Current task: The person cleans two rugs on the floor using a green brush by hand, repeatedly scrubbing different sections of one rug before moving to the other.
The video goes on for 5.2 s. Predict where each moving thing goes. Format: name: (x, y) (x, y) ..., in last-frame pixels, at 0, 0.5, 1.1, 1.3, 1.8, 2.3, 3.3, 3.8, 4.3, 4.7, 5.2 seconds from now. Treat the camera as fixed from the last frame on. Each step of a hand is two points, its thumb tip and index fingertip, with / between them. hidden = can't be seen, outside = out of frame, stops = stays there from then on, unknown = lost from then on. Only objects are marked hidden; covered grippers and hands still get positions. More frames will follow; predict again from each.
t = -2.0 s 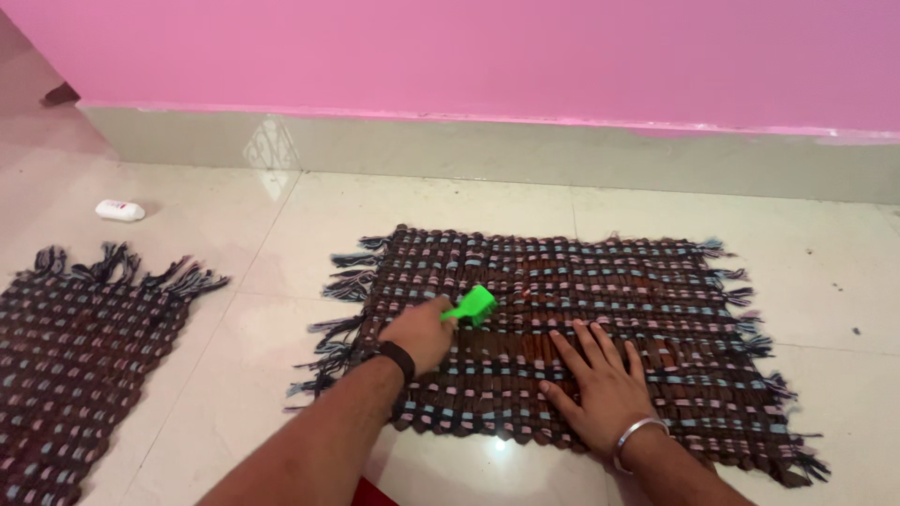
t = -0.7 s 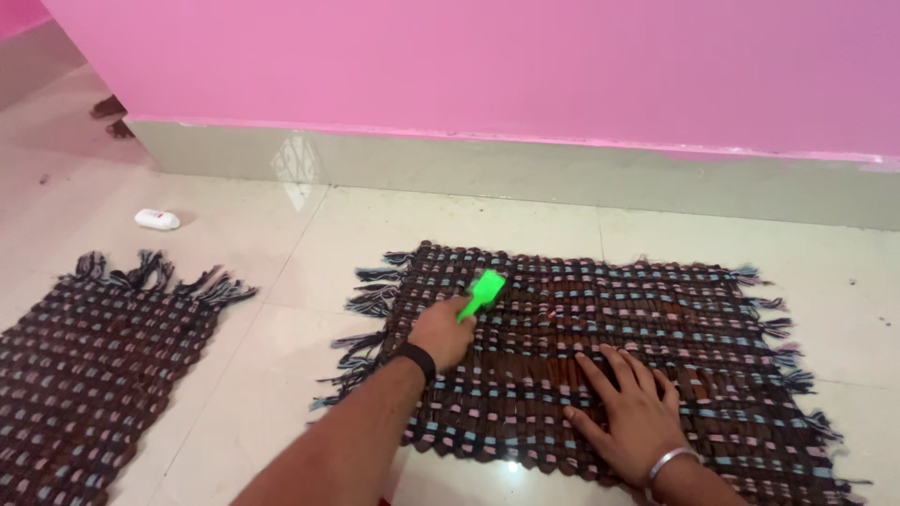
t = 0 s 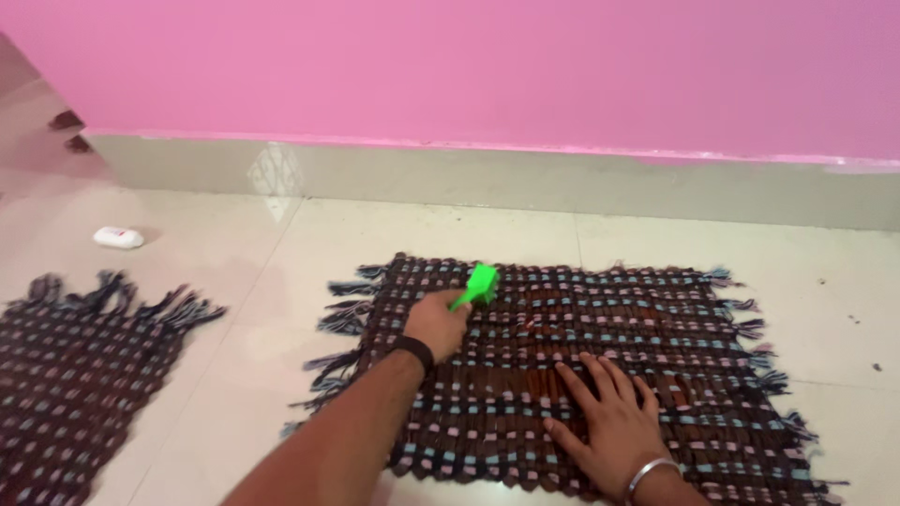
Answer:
green scrub brush: (470, 294) (377, 283) (372, 271) (358, 255) (490, 333) (507, 294) (725, 309) (568, 349) (568, 351) (728, 351) (547, 374)
left hand: (465, 295)/(461, 284) (374, 292)/(369, 283) (369, 283)/(367, 276) (364, 270)/(359, 266) (515, 349)/(506, 348) (456, 380)/(419, 326) (500, 390)/(459, 334) (509, 417)/(483, 347) (513, 416)/(476, 342) (511, 413)/(466, 344) (513, 428)/(464, 348)
right hand: (549, 422)/(564, 367) (553, 421)/(566, 368) (554, 420)/(567, 366) (556, 419)/(569, 367) (506, 409)/(493, 404) (525, 316)/(531, 327) (743, 334)/(754, 360) (601, 381)/(615, 396) (602, 391)/(610, 412) (756, 388)/(765, 401) (580, 407)/(587, 423)

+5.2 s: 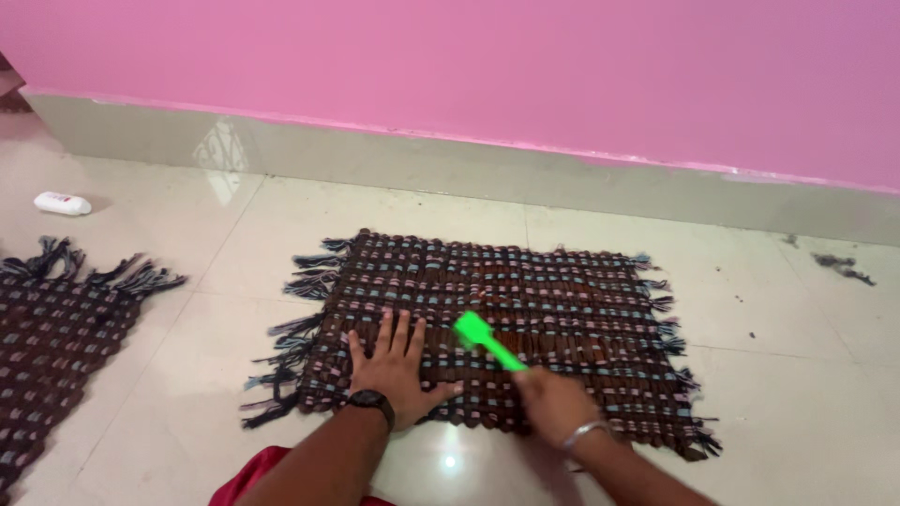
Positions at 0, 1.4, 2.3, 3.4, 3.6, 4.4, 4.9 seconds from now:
green scrub brush: (492, 346) (513, 375) (577, 398) (708, 402) (618, 374) (586, 366) (712, 369)
left hand: (460, 389)/(418, 320) (492, 409)/(451, 338) (539, 416)/(494, 353) (535, 407)/(492, 344) stops
right hand: (520, 373)/(526, 389) (548, 405)/(545, 417) (606, 411)/(613, 424) (734, 401)/(756, 412) (640, 374)/(656, 387) (606, 368)/(623, 386) (735, 377)/(748, 397)

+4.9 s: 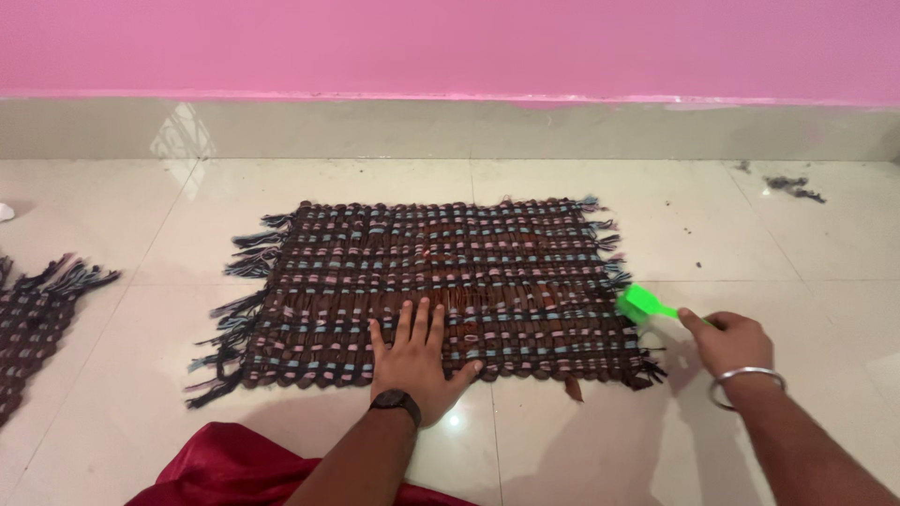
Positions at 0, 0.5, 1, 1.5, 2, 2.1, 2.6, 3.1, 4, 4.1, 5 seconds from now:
green scrub brush: (661, 309) (555, 295) (493, 283) (610, 267) (515, 279) (564, 266) (447, 284) (552, 246) (496, 241) (456, 265) (471, 246)
left hand: (478, 364)/(436, 306) (475, 363)/(432, 305) (474, 367)/(432, 307) (473, 366)/(429, 308) (463, 341)/(415, 292) stops
right hand: (682, 314)/(697, 333) (582, 312)/(589, 305) (526, 316)/(525, 303) (619, 295)/(626, 279) (546, 309)/(549, 308) (588, 291)/(595, 284) (480, 302)/(485, 307) (565, 270)/(570, 281) (519, 264)/(522, 270) (488, 280)/(492, 287) (493, 266)/(501, 278)

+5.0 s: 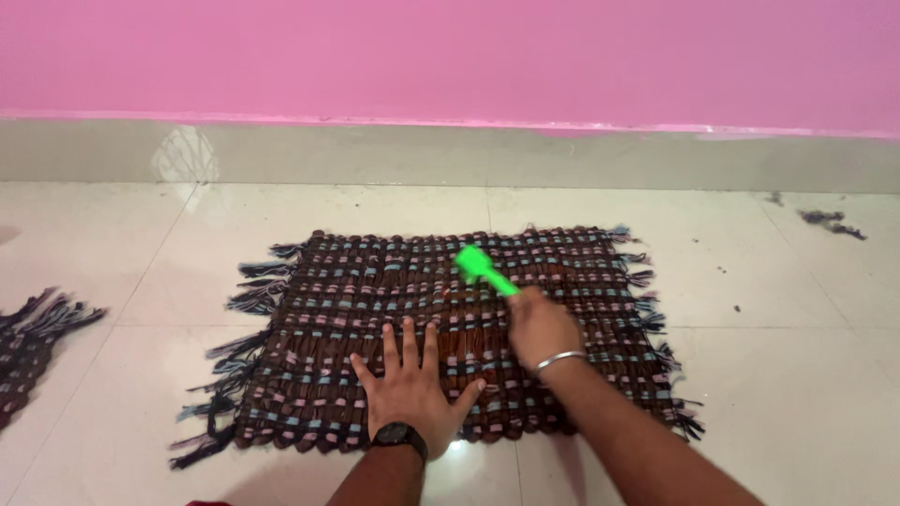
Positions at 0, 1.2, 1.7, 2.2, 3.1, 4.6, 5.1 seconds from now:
green scrub brush: (492, 277) (701, 289) (616, 317) (539, 349) (578, 368) (664, 389) (597, 405)
left hand: (482, 383)/(427, 328) (481, 385)/(427, 330) (482, 385)/(427, 327) (477, 383)/(427, 326) (497, 430)/(453, 360) stops
right hand: (515, 300)/(522, 312) (713, 314)/(717, 324) (658, 345)/(660, 348) (587, 374)/(596, 382) (622, 394)/(626, 395) (699, 390)/(720, 404) (641, 394)/(656, 405)

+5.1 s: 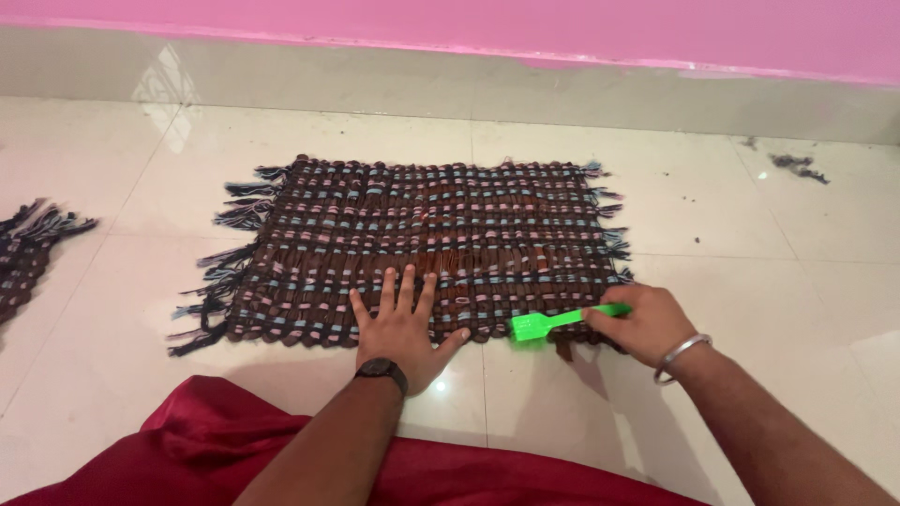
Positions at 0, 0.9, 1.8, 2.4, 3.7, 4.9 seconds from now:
green scrub brush: (561, 320) (593, 292) (679, 317) (556, 310) (566, 282) (591, 295)
right hand: (600, 310)/(613, 321) (622, 297)/(639, 312) (720, 325)/(727, 335) (586, 313)/(606, 325) (602, 286)/(610, 288) (625, 298)/(635, 303)

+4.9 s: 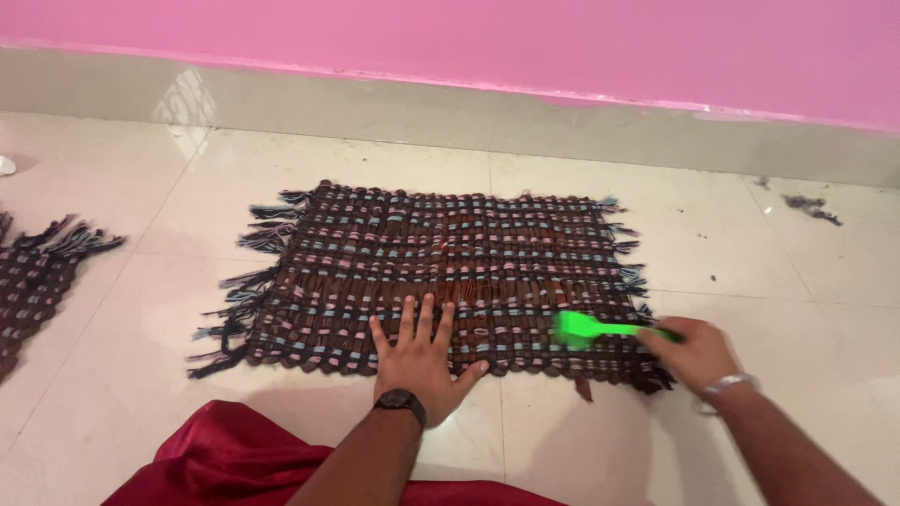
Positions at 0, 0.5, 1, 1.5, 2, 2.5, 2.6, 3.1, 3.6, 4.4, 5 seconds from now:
green scrub brush: (607, 329) (521, 320) (692, 323) (571, 281) (497, 297) (610, 239) (521, 240) (678, 260) (465, 241) (536, 235) (503, 222)
right hand: (642, 334)/(652, 339) (552, 330)/(561, 334) (734, 344)/(738, 356) (612, 311)/(614, 317) (549, 328)/(551, 328) (612, 277)/(616, 286) (545, 283)/(547, 294) (655, 295)/(664, 295) (497, 271)/(498, 278) (562, 270)/(568, 280) (527, 257)/(531, 263)

